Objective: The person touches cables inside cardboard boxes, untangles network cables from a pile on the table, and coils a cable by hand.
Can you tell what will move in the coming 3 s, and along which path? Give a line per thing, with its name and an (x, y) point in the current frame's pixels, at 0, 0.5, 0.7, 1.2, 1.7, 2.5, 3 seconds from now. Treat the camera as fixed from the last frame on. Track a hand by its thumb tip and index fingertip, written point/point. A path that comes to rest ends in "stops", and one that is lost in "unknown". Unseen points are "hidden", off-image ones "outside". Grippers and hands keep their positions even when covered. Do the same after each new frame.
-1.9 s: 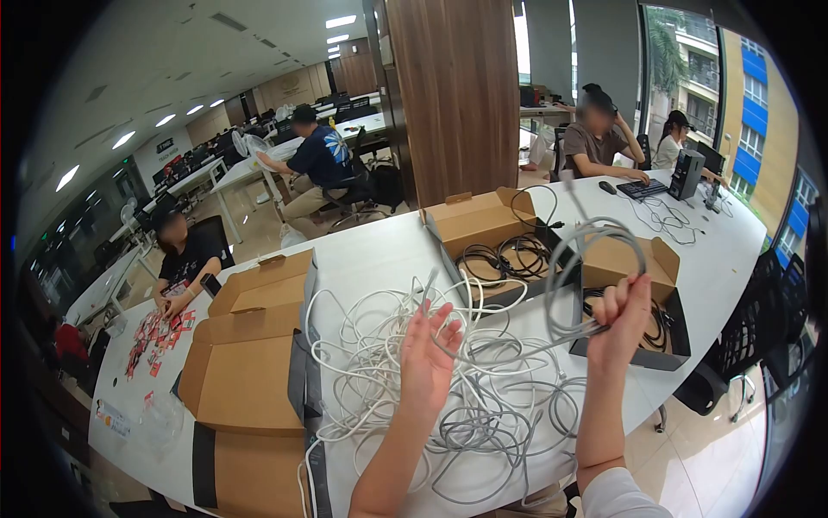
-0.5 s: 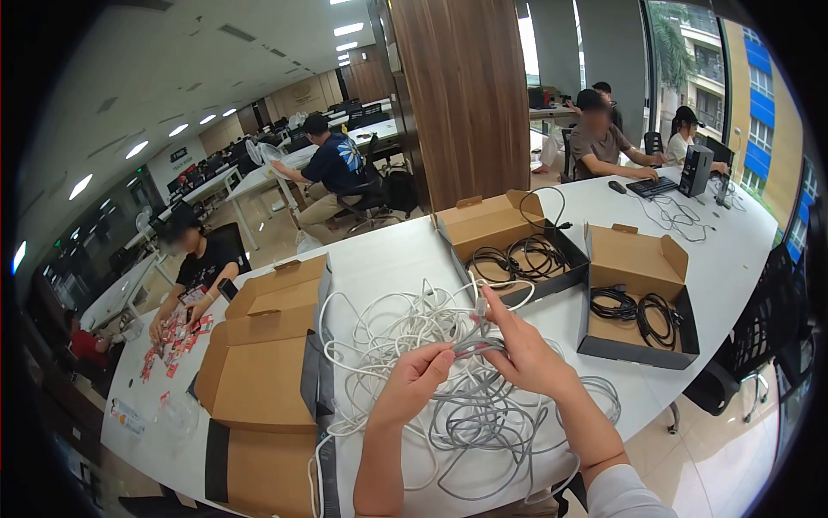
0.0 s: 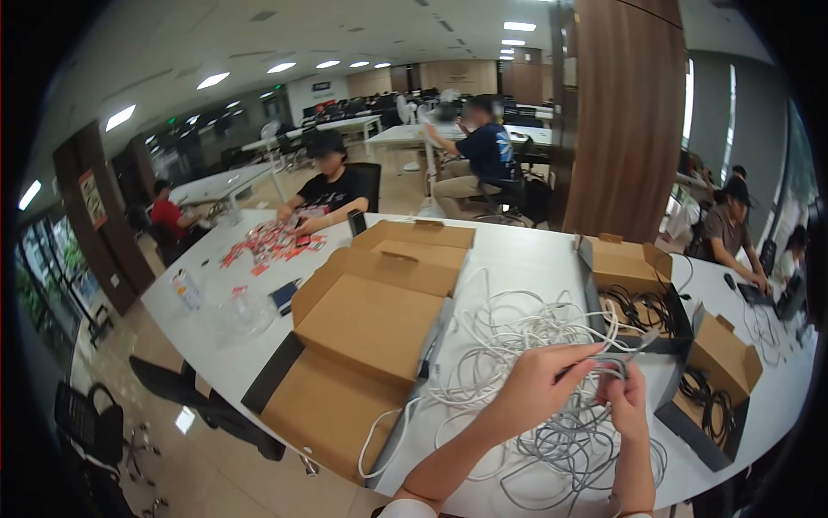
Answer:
small coiled gray network cable: (598, 382) (522, 386) (412, 394) (302, 402) stops
left hand: (592, 366)/(599, 344) (550, 465)/(539, 417) outside/(500, 512) outside/(435, 512) (490, 507)/(461, 480) outside outside
right hand: (611, 382)/(604, 366) (556, 374)/(556, 374) (436, 368)/(446, 380) (303, 387)/(306, 393) (310, 399)/(333, 400) (452, 460)/(439, 432) (521, 457)/(513, 427)

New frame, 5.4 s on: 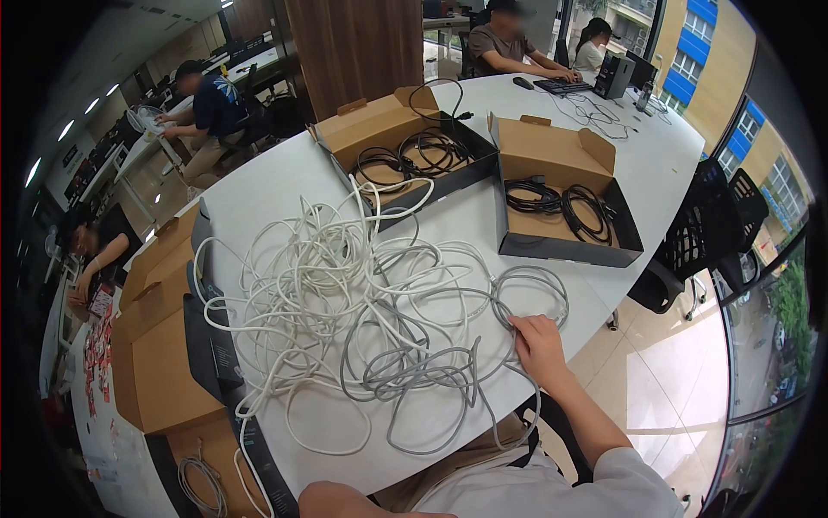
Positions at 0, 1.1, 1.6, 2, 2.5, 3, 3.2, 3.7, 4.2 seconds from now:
long tangled gray network cable: (420, 363) (420, 363) (440, 361) (457, 367) (520, 442) (428, 388) (412, 382) (385, 377) (346, 372)

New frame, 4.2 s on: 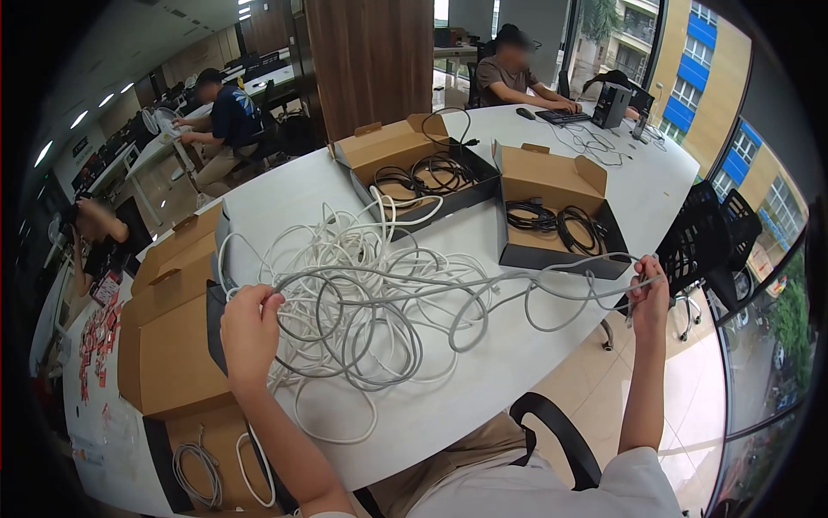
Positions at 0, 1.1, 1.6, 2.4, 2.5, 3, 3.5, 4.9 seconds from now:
long tangled gray network cable: (382, 321) (374, 312) (391, 338) (260, 378) (317, 361) (326, 345) (349, 346) (330, 357)
left hand: (276, 298)/(271, 299) (264, 274)/(265, 266) (389, 311)/(389, 265) (332, 276)/(332, 290) (320, 267)/(325, 286) (240, 260)/(259, 270) (238, 265)/(256, 250) (231, 297)/(200, 264)
right hand: (650, 259)/(642, 262) (521, 309)/(514, 275) (458, 355)/(429, 322) (561, 268)/(552, 258) (566, 268)/(555, 256) (582, 266)/(568, 259) (538, 294)/(526, 268) (488, 214)/(480, 228)

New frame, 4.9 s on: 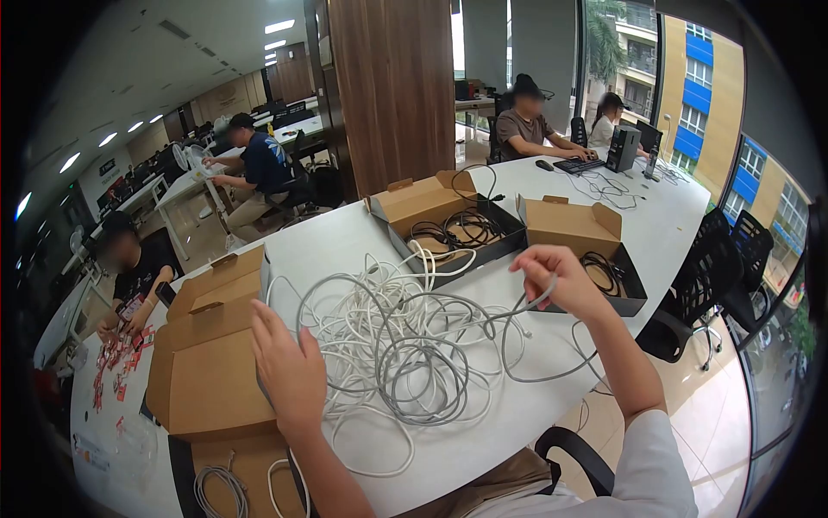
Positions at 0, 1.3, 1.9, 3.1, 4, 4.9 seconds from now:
long tangled gray network cable: (424, 363) (468, 355) (442, 359) (466, 357) (491, 312) (455, 331)
left hand: (299, 329)/(270, 297) (404, 316)/(404, 309) (400, 338)/(403, 320) (434, 353)/(433, 329) (395, 308)/(394, 304) (420, 337)/(421, 304)
right hand: (523, 263)/(515, 275) (499, 307)/(491, 239) (498, 231)/(505, 259) (547, 182)/(523, 203) (426, 332)/(418, 325) (520, 213)/(513, 213)

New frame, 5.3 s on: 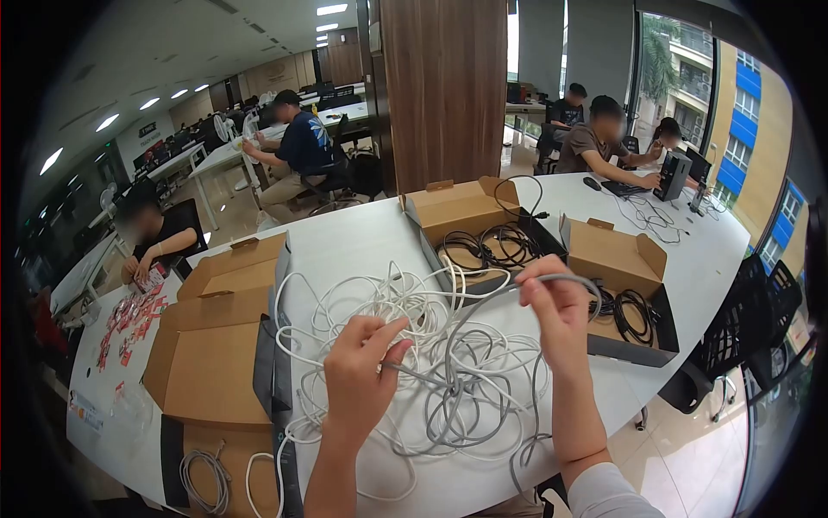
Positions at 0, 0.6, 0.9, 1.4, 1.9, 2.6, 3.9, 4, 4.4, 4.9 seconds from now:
long tangled gray network cable: (459, 388) (464, 416) (468, 411) (470, 399) (429, 371) (391, 381) (426, 381) (424, 373) (413, 353) (417, 357)
left hand: (400, 347)/(403, 322) (378, 342)/(393, 311) (382, 343)/(373, 307) (401, 328)/(407, 334) (307, 316)/(313, 322) (282, 308)/(299, 304) (421, 363)/(403, 323) (410, 356)/(396, 330) (372, 345)/(368, 337) (379, 331)/(373, 323)
right hand: (524, 286)/(518, 284) (424, 403)/(410, 411) (427, 373)/(420, 381) (483, 323)/(452, 310) (643, 256)/(637, 241) (648, 245)/(639, 230) (461, 343)/(462, 340) (479, 328)/(478, 325) (565, 271)/(559, 271) (499, 312)/(494, 308)

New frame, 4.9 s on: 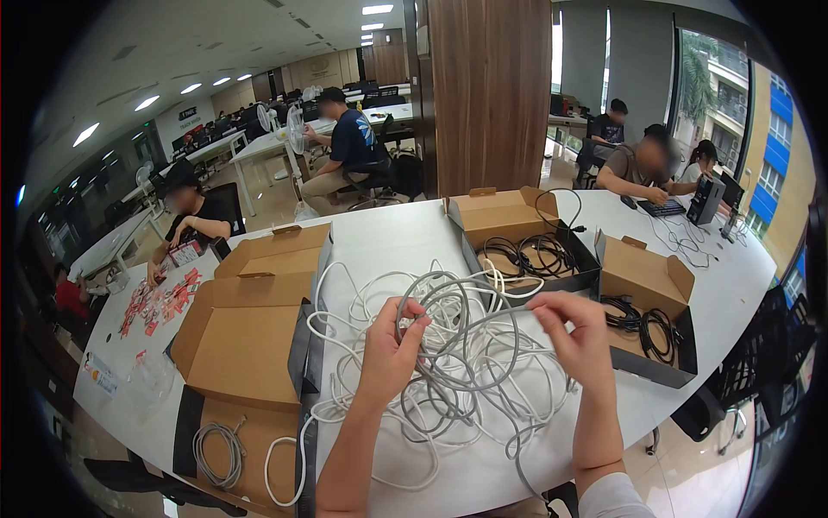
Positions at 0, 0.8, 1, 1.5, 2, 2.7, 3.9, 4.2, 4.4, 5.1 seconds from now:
long tangled gray network cable: (459, 347) (448, 363) (447, 360) (451, 387) (490, 361) (490, 390) (495, 382) (475, 339) (485, 336) (524, 353)
left hand: (425, 320)/(420, 312) (429, 312)/(422, 307) (431, 315)/(423, 300) (447, 360)/(456, 334) (454, 337)/(459, 336) (488, 382)/(491, 349) (475, 348)/(474, 321) (510, 369)/(514, 335) (508, 375)/(521, 337) (480, 369)/(498, 328)
right hand: (539, 311)/(535, 307) (439, 430)/(431, 422) (457, 417)/(454, 416) (471, 375)/(469, 374) (555, 302)/(559, 288) (492, 364)/(492, 365) (489, 340)/(496, 341) (527, 301)/(518, 310) (546, 290)/(532, 302) (654, 280)/(645, 296)

